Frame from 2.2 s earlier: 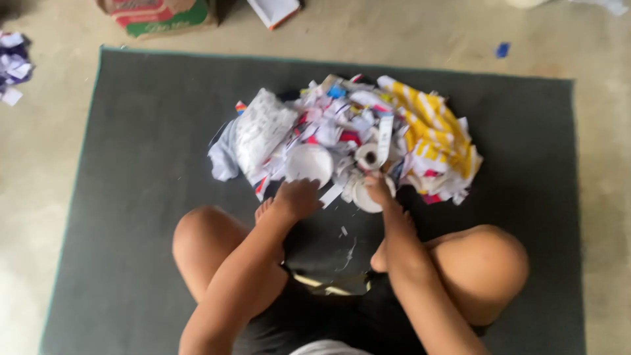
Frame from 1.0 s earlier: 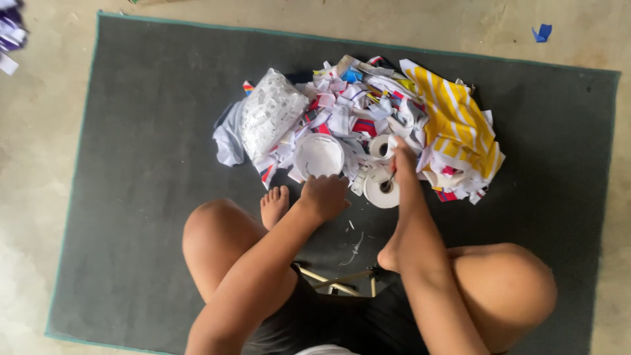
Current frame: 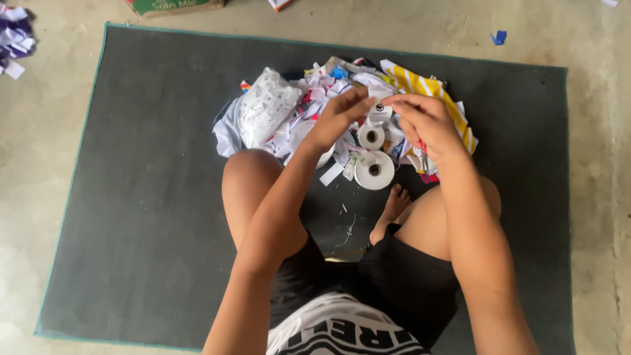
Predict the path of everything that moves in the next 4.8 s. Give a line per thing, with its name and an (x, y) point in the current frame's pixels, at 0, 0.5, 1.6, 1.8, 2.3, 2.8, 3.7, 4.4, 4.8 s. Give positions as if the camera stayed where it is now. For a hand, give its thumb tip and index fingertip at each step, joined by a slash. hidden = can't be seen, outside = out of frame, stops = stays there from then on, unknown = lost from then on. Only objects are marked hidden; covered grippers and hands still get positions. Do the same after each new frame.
white printed label ribbon: (380, 108) (379, 148) (371, 136) (370, 132) (372, 130) (378, 118) (371, 123) (372, 122) (378, 123)
red and green thread snips: (424, 154) (413, 135) (444, 143) (429, 114) (412, 103) (403, 100) (444, 106) (439, 108) (427, 114)
left hand: (375, 101)/(375, 96) (384, 120)/(396, 120) (379, 126)/(389, 109) (376, 121)/(381, 94) (373, 100)/(386, 100) (375, 104)/(378, 107) (377, 116)/(376, 80) (379, 119)/(380, 83) (384, 133)/(385, 86)
right hand: (397, 103)/(388, 100) (400, 143)/(383, 130) (432, 97)/(427, 88) (435, 103)/(423, 83) (430, 97)/(431, 84) (429, 97)/(433, 92) (427, 103)/(424, 96) (418, 109)/(427, 111) (402, 118)/(418, 124)

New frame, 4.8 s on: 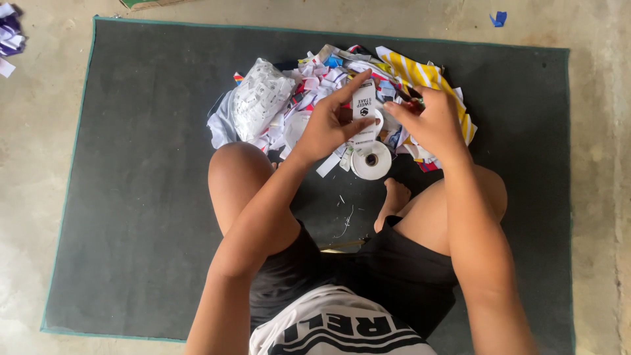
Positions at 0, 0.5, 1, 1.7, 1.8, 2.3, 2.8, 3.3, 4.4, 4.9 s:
white printed label ribbon: (364, 110) (374, 118) (371, 124) stops
red and green thread snips: (414, 99) (407, 104) (401, 106) (392, 109) stops
left hand: (370, 121)/(367, 71) (370, 121)/(374, 84) (372, 121)/(381, 82) (376, 125)/(383, 87) stops
right hand: (389, 104)/(405, 110) (383, 110)/(384, 107) (389, 111)/(411, 116) (393, 108)/(404, 120) stops

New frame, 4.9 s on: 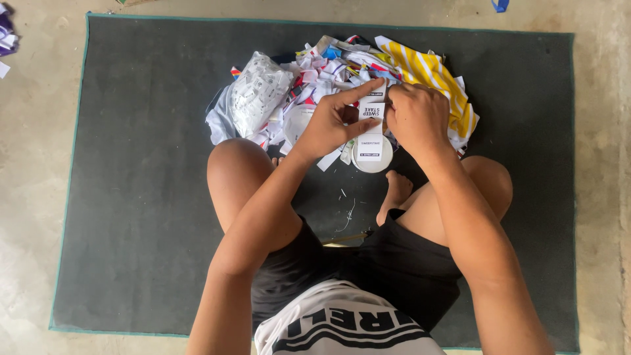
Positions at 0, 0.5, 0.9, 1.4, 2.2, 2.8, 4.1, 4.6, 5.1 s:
white printed label ribbon: (371, 120) (371, 120) (370, 121) (371, 121) (372, 122) (381, 95) (412, 82) (386, 106) (364, 100)
red and green thread snips: (388, 102) (387, 102) (387, 102) (387, 102) (385, 103) (421, 97) (451, 82) (418, 105) (406, 111)
cut white printed label: hidden hidden hidden hidden hidden (371, 138) (310, 128) hidden hidden
left hand: (376, 123)/(381, 80) (374, 123)/(379, 82) (375, 123)/(380, 82) (376, 123)/(380, 82) (377, 124)/(382, 80) (380, 129)/(386, 84) (318, 137)/(310, 124) (371, 68)/(385, 60) (368, 90)/(368, 61)
right hand: (396, 103)/(400, 112) (395, 104)/(399, 112) (394, 104)/(398, 112) (394, 104)/(397, 111) (394, 105)/(394, 110) (425, 75)/(389, 63) (435, 66)/(420, 59) (402, 88)/(391, 82) (380, 134)/(379, 101)

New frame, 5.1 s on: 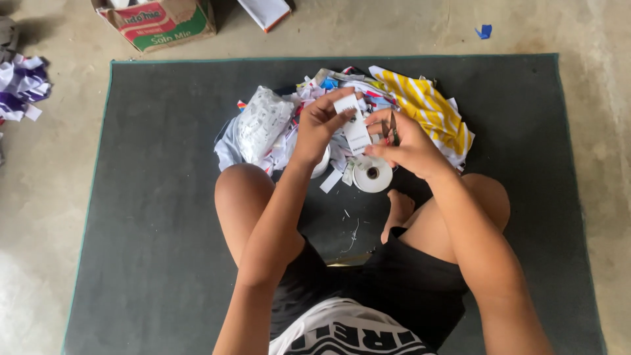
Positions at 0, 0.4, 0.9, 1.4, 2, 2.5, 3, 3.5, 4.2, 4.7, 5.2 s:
white printed label ribbon: (353, 123) (355, 126) (361, 126) (370, 136) stops
red and green thread snips: (391, 131) (406, 109) (398, 115) (390, 122) stops
left hand: (355, 114)/(353, 90) (358, 124)/(354, 85) (368, 130)/(361, 88) (375, 140)/(374, 97) (377, 141)/(378, 102) (377, 141)/(377, 103) (376, 142)/(377, 103) (377, 142)/(378, 103) (378, 143)/(377, 103) stops
right hand: (369, 153)/(367, 124) (394, 115)/(390, 117) (392, 119)/(406, 121) (398, 119)/(406, 126) (400, 121)/(402, 129) (400, 121)/(402, 128) (400, 120)/(401, 127) (400, 119)/(401, 126) (399, 121)/(400, 126) stops

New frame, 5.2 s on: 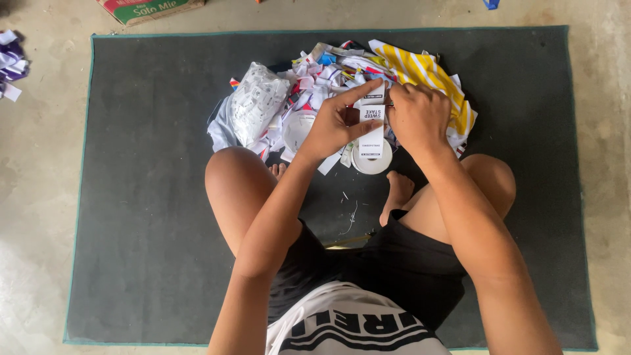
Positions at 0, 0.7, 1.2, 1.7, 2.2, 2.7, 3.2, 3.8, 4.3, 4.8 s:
white printed label ribbon: (372, 118) (372, 118) (368, 117) (369, 118) (369, 118) (372, 119) (363, 90) (403, 86) (399, 92) (396, 97)
red and green thread snips: (389, 103) (387, 105) (386, 101) (389, 101) (390, 103) (387, 105) (421, 84) (446, 76) (439, 79) (439, 79)
cut white printed label: hidden hidden hidden hidden hidden hidden (365, 126) (347, 140) (313, 131) (328, 163)
left hand: (377, 125)/(378, 84) (379, 126)/(380, 83) (373, 122)/(372, 80) (375, 124)/(374, 80) (378, 125)/(378, 78) (381, 127)/(381, 80) (367, 119)/(365, 74) (358, 128)/(358, 99) (321, 130)/(320, 127) (336, 127)/(333, 118)
right hand: (401, 103)/(401, 108) (399, 102)/(398, 109) (400, 101)/(399, 105) (399, 99)/(402, 105) (398, 102)/(402, 106) (395, 104)/(400, 107) (395, 86)/(410, 84) (417, 73)/(412, 68) (413, 77)/(410, 68) (408, 81)/(405, 71)

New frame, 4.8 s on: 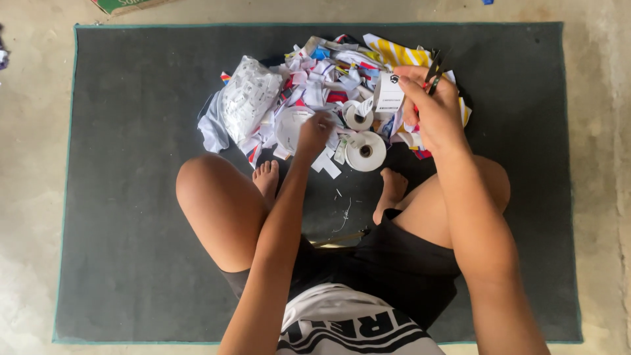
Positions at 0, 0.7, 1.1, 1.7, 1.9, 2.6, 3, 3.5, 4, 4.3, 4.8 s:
white printed label ribbon: (388, 95) (386, 93) (396, 89) (397, 83) (395, 86) (398, 84) (384, 95) (371, 99) (343, 97) (336, 97) (353, 103)
red and green thread snips: (433, 77) (443, 81) (459, 82) (455, 70) (454, 72) (448, 65) (425, 70) (413, 74) (392, 103) (411, 86) (402, 94)
cut white printed label: (321, 160) (321, 160) (322, 158) (328, 162) (327, 167) (302, 124) hidden hidden hidden hidden hidden
small plain white slip: (331, 169) (331, 169) (326, 149) (331, 147) (327, 152) (302, 117) hidden hidden hidden hidden hidden
left hand: (328, 123)/(326, 114) (339, 184)/(325, 169) (342, 184)/(325, 170) (344, 189)/(329, 166) (344, 191)/(326, 165) (312, 137)/(304, 126) (346, 99)/(348, 80) (356, 103)/(350, 76) (344, 93)/(336, 58) (338, 93)/(328, 55) (358, 108)/(354, 64)
right hand: (401, 78)/(398, 68) (406, 86)/(395, 73) (418, 89)/(405, 77) (420, 80)/(406, 76) (415, 79)/(403, 78) (415, 65)/(405, 57) (392, 81)/(389, 71) (382, 82)/(379, 72) (359, 117)/(349, 105) (379, 94)/(377, 97) (381, 94)/(400, 104)

